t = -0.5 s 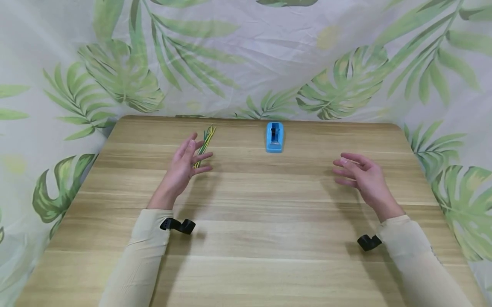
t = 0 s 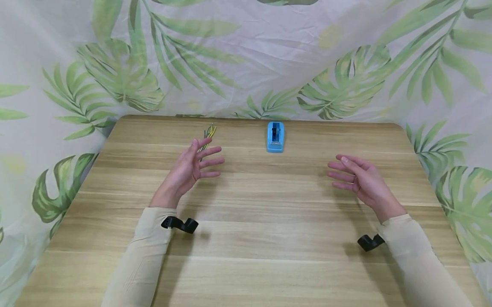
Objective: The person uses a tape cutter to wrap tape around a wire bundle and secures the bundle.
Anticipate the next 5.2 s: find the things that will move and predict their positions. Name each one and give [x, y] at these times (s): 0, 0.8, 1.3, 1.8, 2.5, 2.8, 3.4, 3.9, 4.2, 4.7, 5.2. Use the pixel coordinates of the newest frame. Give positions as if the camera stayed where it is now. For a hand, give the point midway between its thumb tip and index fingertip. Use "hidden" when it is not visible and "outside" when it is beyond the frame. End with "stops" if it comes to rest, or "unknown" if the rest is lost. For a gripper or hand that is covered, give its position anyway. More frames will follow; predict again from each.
left hand: [197, 139] [222, 138] [235, 132] [245, 131] [254, 126] [256, 127] [259, 127] [259, 129] stops
right hand: [328, 158] [319, 159] [309, 158] [300, 157] [289, 155] [286, 153] [281, 147] [280, 144] [278, 143] [275, 141] [273, 140]

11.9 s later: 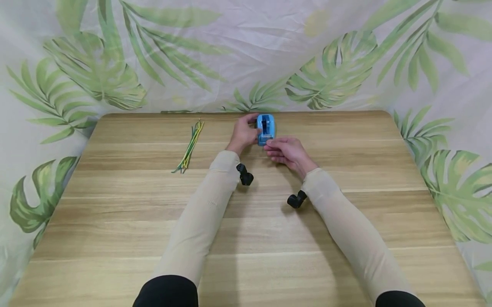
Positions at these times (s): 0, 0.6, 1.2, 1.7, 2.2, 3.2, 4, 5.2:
right hand: [257, 143] [257, 143] [258, 144] [258, 145] [258, 147] [259, 149] [259, 151] [259, 155]

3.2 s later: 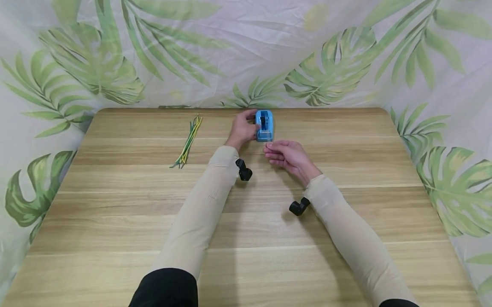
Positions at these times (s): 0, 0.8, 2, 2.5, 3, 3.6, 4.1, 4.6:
strip of clear tape: [265, 136] [266, 137] [267, 140] [267, 140] [268, 142] [267, 144] stops
right hand: [258, 145] [258, 147] [258, 151] [258, 152] [259, 154] [258, 155] stops

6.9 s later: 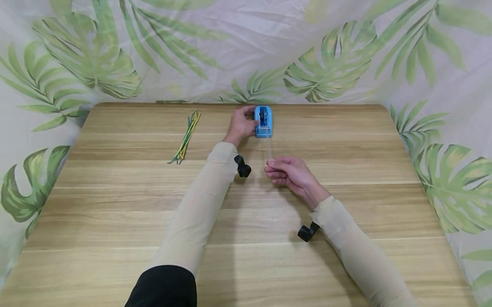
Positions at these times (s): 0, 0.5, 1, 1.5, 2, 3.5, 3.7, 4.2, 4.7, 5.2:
right hand: [259, 163] [259, 165] [258, 165] [260, 166] [259, 168] [259, 172] stops

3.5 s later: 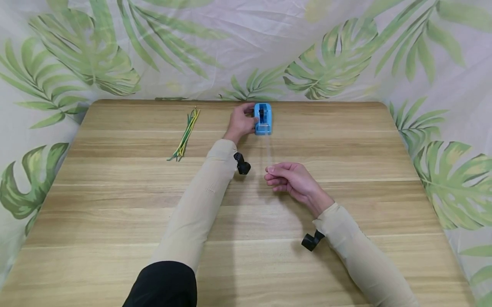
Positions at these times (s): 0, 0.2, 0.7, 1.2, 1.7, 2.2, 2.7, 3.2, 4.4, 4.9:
left hand: [248, 112] [248, 112] [248, 112] [248, 112] [248, 114] [238, 116] [210, 118] [181, 121] [177, 131] [179, 135]

